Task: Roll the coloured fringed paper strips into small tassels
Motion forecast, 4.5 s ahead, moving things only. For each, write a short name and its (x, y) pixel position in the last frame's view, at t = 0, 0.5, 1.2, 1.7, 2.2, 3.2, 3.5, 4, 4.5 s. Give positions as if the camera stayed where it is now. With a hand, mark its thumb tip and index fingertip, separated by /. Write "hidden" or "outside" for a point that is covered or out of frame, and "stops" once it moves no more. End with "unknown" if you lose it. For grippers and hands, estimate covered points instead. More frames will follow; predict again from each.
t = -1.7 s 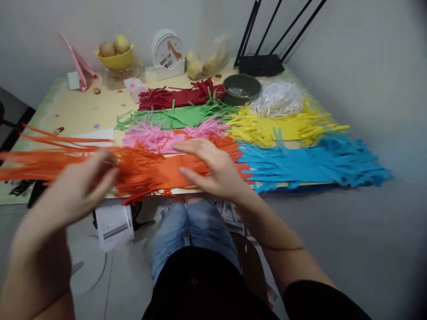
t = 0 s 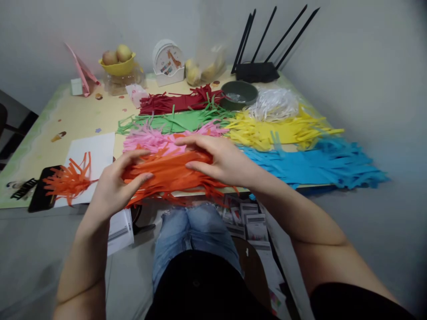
orange fringed paper strip: (168, 169) (168, 166) (168, 173) (170, 170) (169, 174) (170, 180) (173, 186) (177, 189) (165, 182)
left hand: (153, 174)/(149, 164) (147, 172)/(145, 167) (151, 178)/(143, 176) (153, 178)/(149, 175) (148, 178)/(150, 180) (150, 179)/(150, 179) (152, 185)/(151, 191) (168, 186)/(171, 186) (156, 181)/(167, 176)
right hand: (187, 163)/(181, 156) (188, 162)/(188, 160) (187, 169)/(191, 168) (190, 168)/(190, 167) (191, 167)/(186, 172) (189, 175)/(183, 173) (194, 181)/(186, 185) (195, 192)/(183, 190) (167, 188)/(168, 187)

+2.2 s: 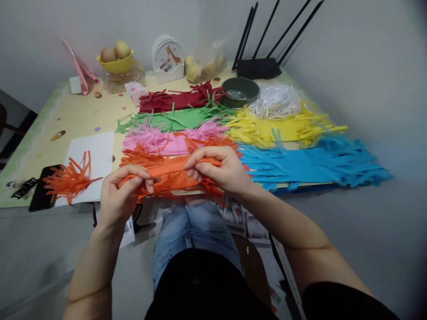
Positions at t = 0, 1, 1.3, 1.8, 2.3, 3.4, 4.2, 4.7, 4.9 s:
orange fringed paper strip: (168, 173) (169, 179) (172, 185) (177, 188) (164, 181) (175, 156) (177, 164) (167, 173) (163, 181)
left hand: (146, 177)/(148, 180) (149, 179)/(149, 178) (151, 185)/(149, 191) (167, 185)/(171, 186) (155, 180)/(166, 175) (168, 145)/(164, 153) (164, 155)/(165, 156) (160, 163)/(158, 165) (155, 171)/(155, 172)
right hand: (190, 167)/(185, 171) (188, 174)/(182, 172) (193, 180)/(185, 184) (194, 191)/(182, 190) (166, 187)/(166, 186) (227, 88)/(231, 84) (236, 62)/(234, 67) (162, 161)/(161, 161) (155, 167)/(157, 167)

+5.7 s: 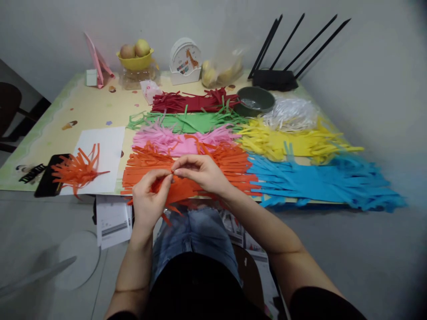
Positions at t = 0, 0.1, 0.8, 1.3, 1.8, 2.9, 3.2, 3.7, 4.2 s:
orange fringed paper strip: (177, 187) (178, 186) (177, 188) (178, 190) (176, 194) (82, 164) hidden hidden hidden
blue fringed paper strip: (318, 181) (318, 181) (318, 181) (318, 181) (318, 181) (318, 181) (318, 181) (318, 181) (333, 168)
left hand: (171, 177)/(172, 178) (171, 176)/(173, 176) (172, 176)/(173, 176) (172, 179)/(166, 179) (177, 180)/(175, 184) (104, 172)/(104, 172) (216, 163)/(223, 156) (331, 190)/(329, 178) (339, 185)/(329, 177)
right hand: (172, 175)/(173, 172) (173, 173)/(173, 170) (173, 174)/(172, 170) (174, 181)/(173, 176) (172, 180)/(170, 183) (282, 172)/(275, 170) (337, 194)/(328, 181) (354, 187)/(343, 185) (361, 186)/(359, 185)

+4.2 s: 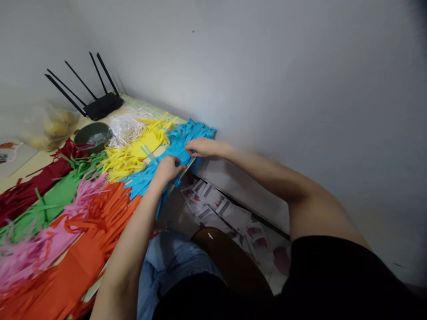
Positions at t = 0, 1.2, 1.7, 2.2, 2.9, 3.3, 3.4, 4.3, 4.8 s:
blue fringed paper strip: (177, 155) (151, 146) outside outside outside outside outside outside outside
left hand: (184, 167)/(179, 163) (137, 152)/(136, 154) outside outside outside outside outside outside outside
right hand: (193, 156)/(192, 156) (181, 156)/(174, 150) (149, 160)/(144, 152) outside outside outside outside outside outside

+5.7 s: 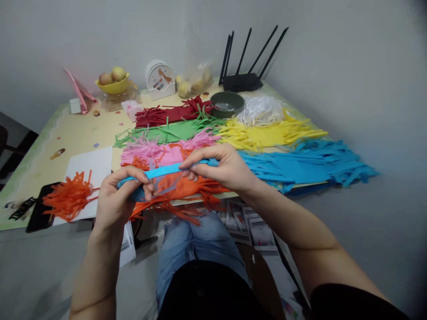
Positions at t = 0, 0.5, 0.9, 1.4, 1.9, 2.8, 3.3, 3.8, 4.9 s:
blue fringed paper strip: (165, 171) (169, 170) (170, 171) (168, 181) (170, 172) (171, 132) (169, 146) (168, 155) (142, 184)
left hand: (145, 179)/(146, 183) (155, 181)/(155, 172) (153, 178)/(155, 172) (160, 188)/(163, 184) (157, 175)/(169, 172) (138, 139)/(143, 140) unknown
right hand: (187, 169)/(180, 171) (187, 169)/(183, 167) (186, 169)/(178, 170) (189, 180)/(179, 187) (174, 174)/(168, 177) (159, 136)/(154, 139) (217, 106)/(220, 101) (220, 102)/(222, 99) (153, 167)/(156, 166)

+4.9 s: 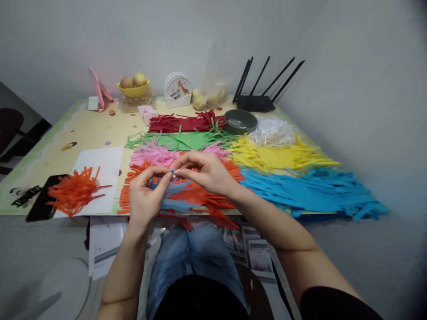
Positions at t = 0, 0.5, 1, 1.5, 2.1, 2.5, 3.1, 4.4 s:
blue fringed paper strip: (175, 190) (178, 198) (169, 195) (157, 204) (73, 170) (91, 175) hidden hidden
left hand: (171, 174)/(171, 174) (173, 180)/(175, 180) (172, 182)/(165, 182) (169, 189)/(163, 189) (92, 181)/(95, 181) (146, 169)/(147, 162) (329, 202)/(323, 189) (332, 188)/(322, 191)
right hand: (173, 172)/(174, 172) (176, 179)/(177, 180) (172, 182)/(173, 180) (172, 174)/(172, 176) (208, 182)/(205, 169) (326, 193)/(314, 191) (346, 197)/(337, 195) (353, 198)/(347, 196)

